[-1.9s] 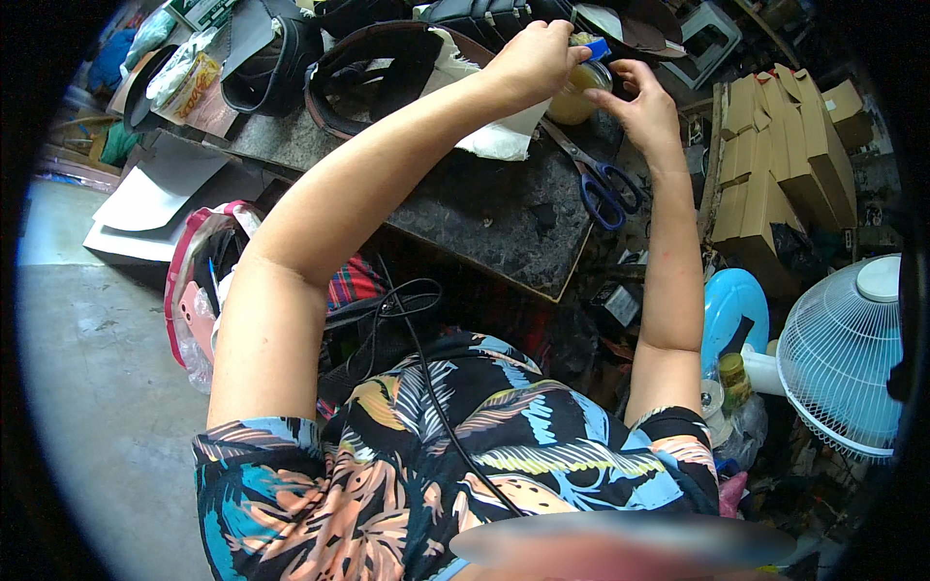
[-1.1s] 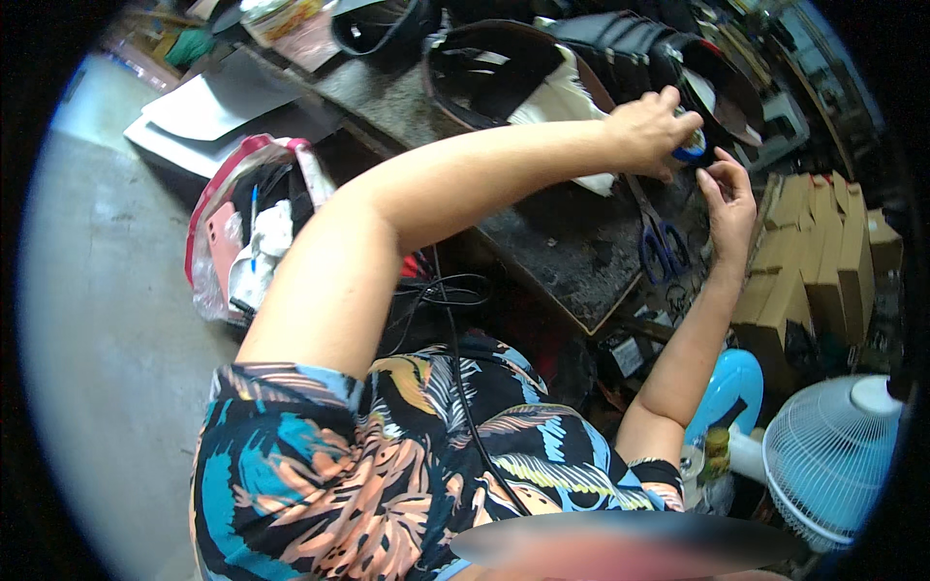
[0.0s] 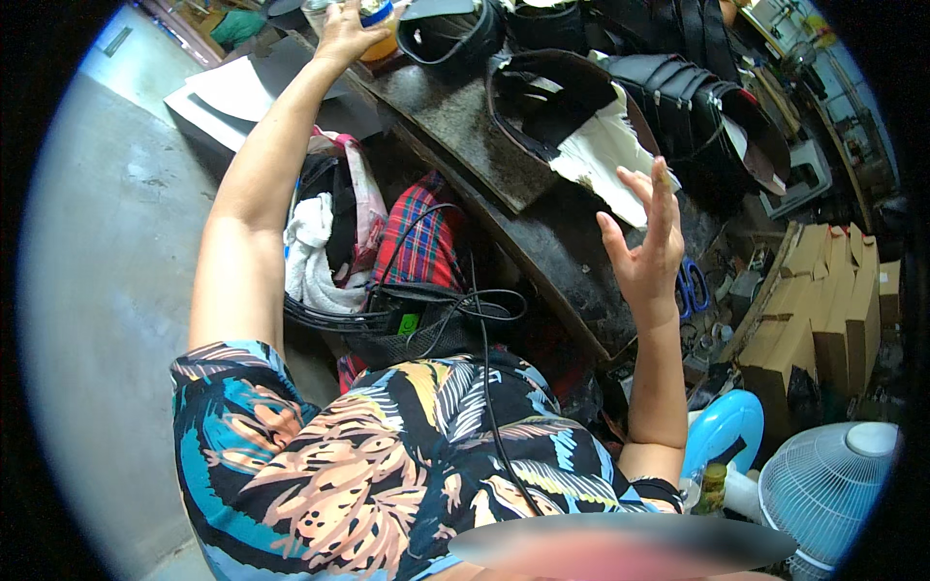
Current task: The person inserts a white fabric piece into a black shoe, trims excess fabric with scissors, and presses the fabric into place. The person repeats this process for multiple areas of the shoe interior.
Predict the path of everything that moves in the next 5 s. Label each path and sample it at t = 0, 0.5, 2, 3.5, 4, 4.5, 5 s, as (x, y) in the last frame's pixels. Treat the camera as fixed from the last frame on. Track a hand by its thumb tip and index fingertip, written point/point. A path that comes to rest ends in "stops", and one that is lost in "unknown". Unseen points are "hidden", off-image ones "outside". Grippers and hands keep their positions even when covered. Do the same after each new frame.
yellow glue jar with blue rim: (375, 32) (378, 28) (516, 101) stops
black shoe upper: (549, 102) (552, 100) (596, 170) (606, 150) (607, 157) (625, 156) (617, 154)
white fabric piece: (607, 154) (621, 147) (639, 242) (658, 226) (658, 249) stops
blue-handled scissors: (689, 279) (689, 279) (689, 279) hidden hidden (715, 281) (716, 272)
left hand: (392, 20)/outside (376, 18)/outside (567, 220)/(577, 213) (626, 202)/(586, 191) (625, 224)/(590, 200) (612, 245)/(593, 198) (625, 224)/(599, 196)
right hand: (602, 213)/(659, 157) (586, 172)/(589, 122) (603, 279)/(621, 239) (668, 263)/(697, 256) (662, 305)/(696, 280) (700, 277)/(732, 268) (722, 256)/(759, 248)

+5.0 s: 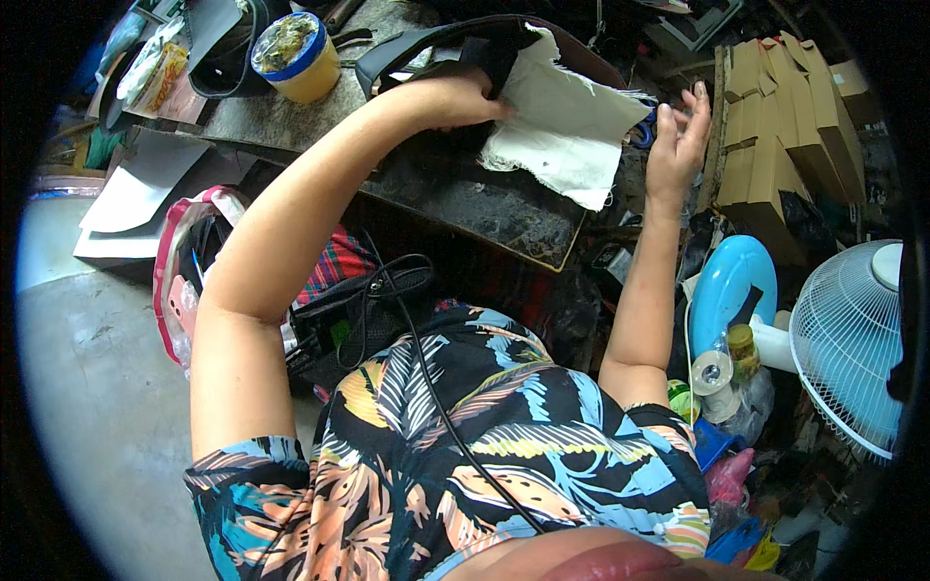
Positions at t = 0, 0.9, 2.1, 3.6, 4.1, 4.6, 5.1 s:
black shoe upper: (468, 49) (462, 56) (474, 58) (484, 49) (492, 56) (482, 63) (484, 65)
blue-handled scissors: (642, 125) hidden hidden hidden hidden (600, 121) (600, 121)
left hand: (516, 116)/(479, 100) (505, 150)/(496, 80) (485, 123)/(501, 82) (471, 110)/(502, 82) (475, 121)/(491, 92) (491, 125)/(499, 86) (475, 129)/(490, 92)
right hand: (645, 103)/(686, 80) (549, 130)/(555, 87) (528, 165)/(521, 122) (476, 159)/(484, 132) (465, 191)/(474, 148) (500, 176)/(503, 144) (512, 149)/(511, 135)

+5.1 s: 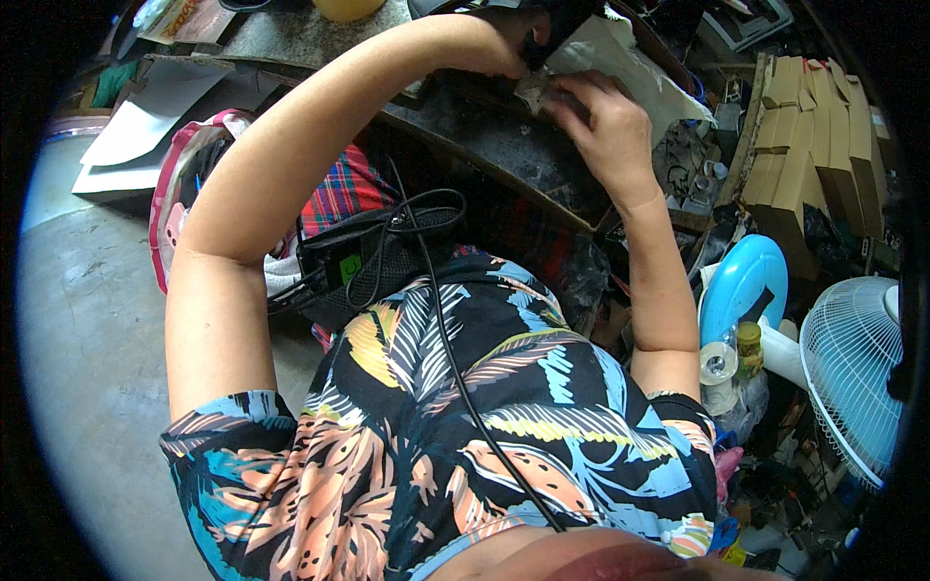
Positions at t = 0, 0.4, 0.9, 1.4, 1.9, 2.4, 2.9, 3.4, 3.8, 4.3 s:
black shoe upper: (538, 15) (536, 8) (539, 10) (545, 12) (544, 12) (526, 9) (522, 13) (523, 11) (516, 16) (519, 27)
white fabric piece: (616, 76) (622, 69) (616, 73) (617, 71) (618, 71) (618, 79) (617, 84) (618, 82) (615, 84) (614, 100)
left hand: (519, 75)/(539, 42) (519, 77)/(539, 42) (517, 75)/(535, 48) (514, 71)/(533, 54) (526, 80)/(540, 28) (510, 99)/(547, 42) (521, 70)/(508, 61) (522, 71)/(514, 71) (533, 71)/(525, 67) (492, 101)/(520, 79)
right hand: (559, 101)/(560, 86) (571, 90)/(568, 80) (552, 107)/(545, 97) (554, 109)/(551, 100) (539, 129)/(535, 120) (524, 126)/(532, 91) (517, 136)/(530, 86) (513, 136)/(529, 82) (515, 154)/(524, 106) (529, 154)/(534, 115)

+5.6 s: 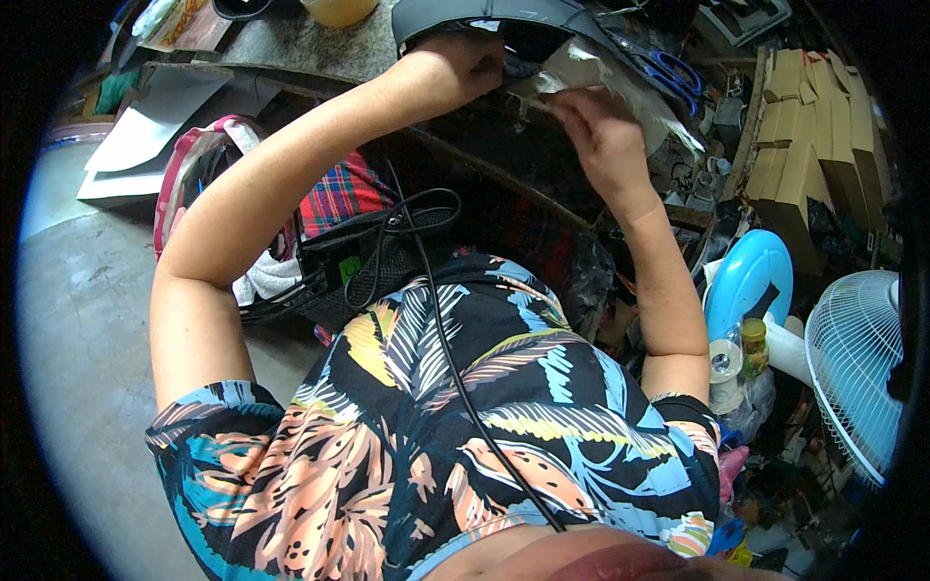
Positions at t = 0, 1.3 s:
right hand: (557, 111)/(556, 98) (524, 122)/(522, 112)

